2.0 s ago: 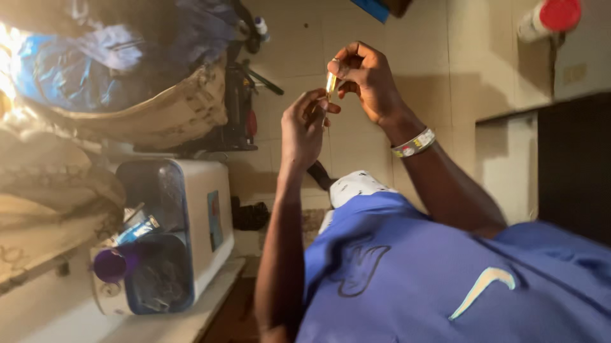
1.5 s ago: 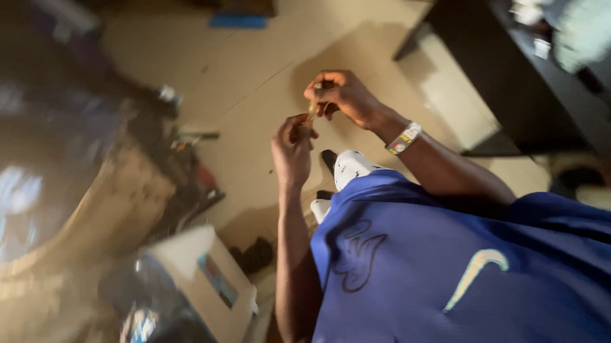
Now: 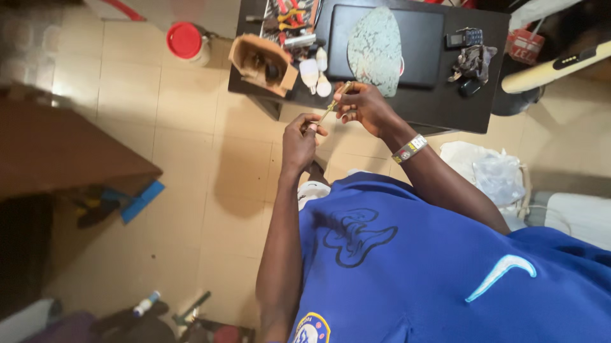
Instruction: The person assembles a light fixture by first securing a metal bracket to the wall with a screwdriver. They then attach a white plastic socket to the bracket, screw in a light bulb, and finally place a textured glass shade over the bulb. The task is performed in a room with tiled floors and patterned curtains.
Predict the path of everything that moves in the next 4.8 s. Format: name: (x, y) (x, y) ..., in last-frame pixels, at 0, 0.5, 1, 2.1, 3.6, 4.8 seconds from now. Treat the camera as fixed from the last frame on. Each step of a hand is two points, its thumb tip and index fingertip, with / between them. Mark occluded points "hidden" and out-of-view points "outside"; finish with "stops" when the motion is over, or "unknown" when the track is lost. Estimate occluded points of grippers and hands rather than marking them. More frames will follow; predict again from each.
small yellow screwdriver: (334, 102) (328, 60) (333, 54) (331, 59) (338, 60) hidden
left hand: (315, 124)/(320, 118) (305, 88)/(312, 82) (316, 63)/(315, 63) (313, 66)/(311, 65) (318, 71)/(315, 70) (311, 88)/(308, 86)
right hand: (337, 96)/(336, 94) (327, 50)/(328, 53) (330, 55)/(336, 50) (328, 52)/(333, 51) (336, 56)/(342, 53) (311, 52)/(314, 42)

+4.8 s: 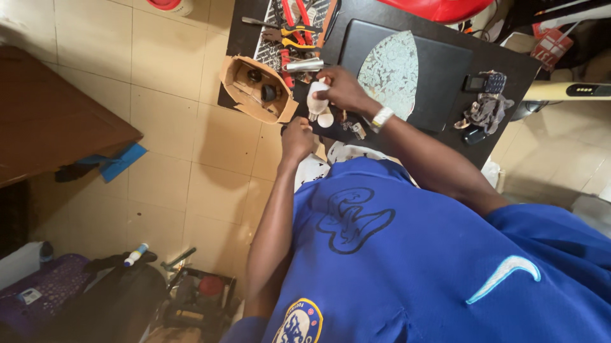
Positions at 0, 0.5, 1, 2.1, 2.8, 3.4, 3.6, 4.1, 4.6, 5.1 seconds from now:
large white light bulb: (317, 98) (323, 90) (290, 107) outside outside outside outside outside outside outside
left hand: (309, 127)/(307, 122) (302, 103)/(311, 102) (271, 117)/(276, 115) outside outside outside outside outside outside outside
right hand: (315, 96)/(320, 78) (331, 79)/(319, 74) (297, 105)/(281, 92) outside outside outside outside outside outside unknown

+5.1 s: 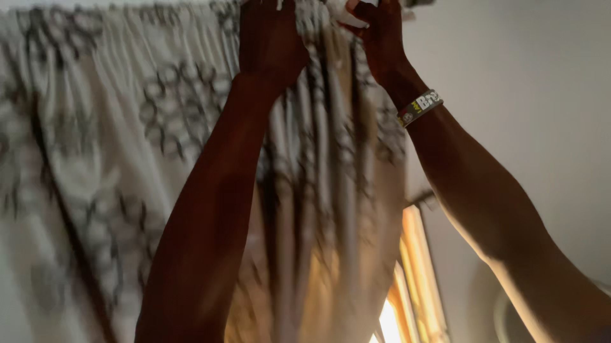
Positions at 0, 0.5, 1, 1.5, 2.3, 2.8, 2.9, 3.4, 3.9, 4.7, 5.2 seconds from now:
large white light bulb: (346, 10) outside outside outside outside outside outside outside outside outside outside
left hand: (296, 32)/outside (273, 8)/outside (288, 8)/(280, 4) (292, 8)/outside (304, 9)/outside (299, 10)/outside (300, 9)/outside (303, 5)/outside (306, 4)/outside (301, 3)/outside (298, 2)/outside
right hand: (352, 2)/outside outside outside outside outside outside outside outside outside (310, 0)/outside outside

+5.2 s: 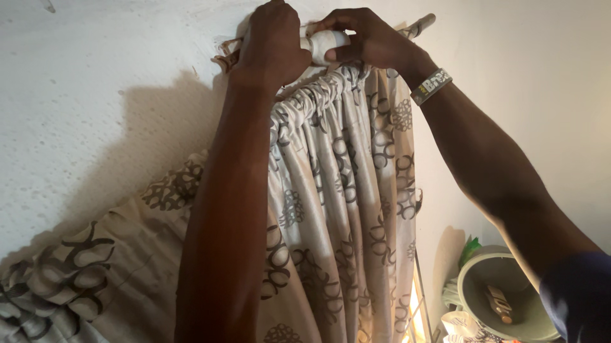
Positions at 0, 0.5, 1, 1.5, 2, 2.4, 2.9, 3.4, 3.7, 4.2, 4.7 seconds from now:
left hand: (299, 50)/(291, 36) (302, 49)/(291, 34) (304, 53)/(292, 30) (303, 50)/(292, 30) (306, 49)/(292, 30) (302, 52)/(291, 30) (311, 51)/(291, 31) (305, 49)/(293, 30) (309, 52)/(292, 31) (308, 54)/(293, 28) (303, 53)/(292, 31)
right hand: (327, 59)/(314, 32) (326, 40)/(318, 33) (330, 56)/(316, 23) (331, 63)/(322, 22) (325, 49)/(310, 23) (323, 65)/(317, 25) (324, 51)/(319, 30) (325, 59)/(318, 26) (324, 52)/(309, 27) (326, 62)/(317, 24) (319, 69)/(317, 26)

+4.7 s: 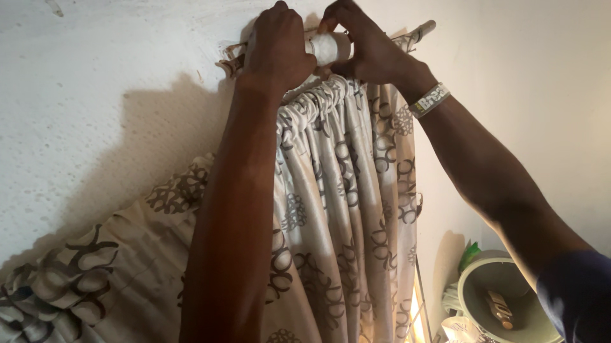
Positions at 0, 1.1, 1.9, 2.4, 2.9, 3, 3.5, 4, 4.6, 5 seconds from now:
right hand: (322, 74)/(321, 32) (326, 62)/(317, 21) (323, 54)/(312, 12) (327, 73)/(320, 31) (331, 54)/(317, 25) (330, 53)/(318, 25) (326, 68)/(314, 24) (326, 65)/(312, 29) (325, 70)/(315, 35) (327, 69)/(316, 34)

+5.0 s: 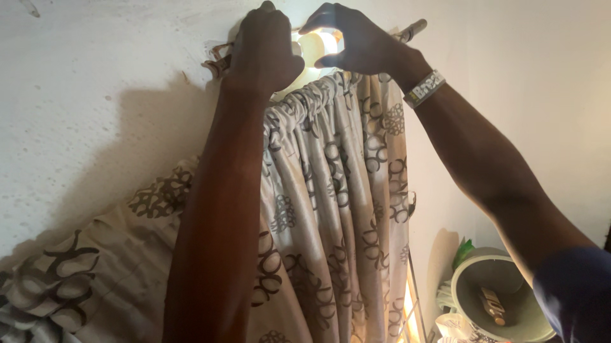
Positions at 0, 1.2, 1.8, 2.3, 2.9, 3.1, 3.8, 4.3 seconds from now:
left hand: (290, 54)/(279, 42) (311, 55)/(295, 61) (321, 74)/(308, 100) (421, 220)/(415, 219) outside/(530, 329) outside outside unknown
right hand: (315, 67)/(303, 32) (349, 61)/(351, 46) (360, 81)/(374, 106) (416, 240)/(413, 234) (537, 337)/outside outside outside unknown

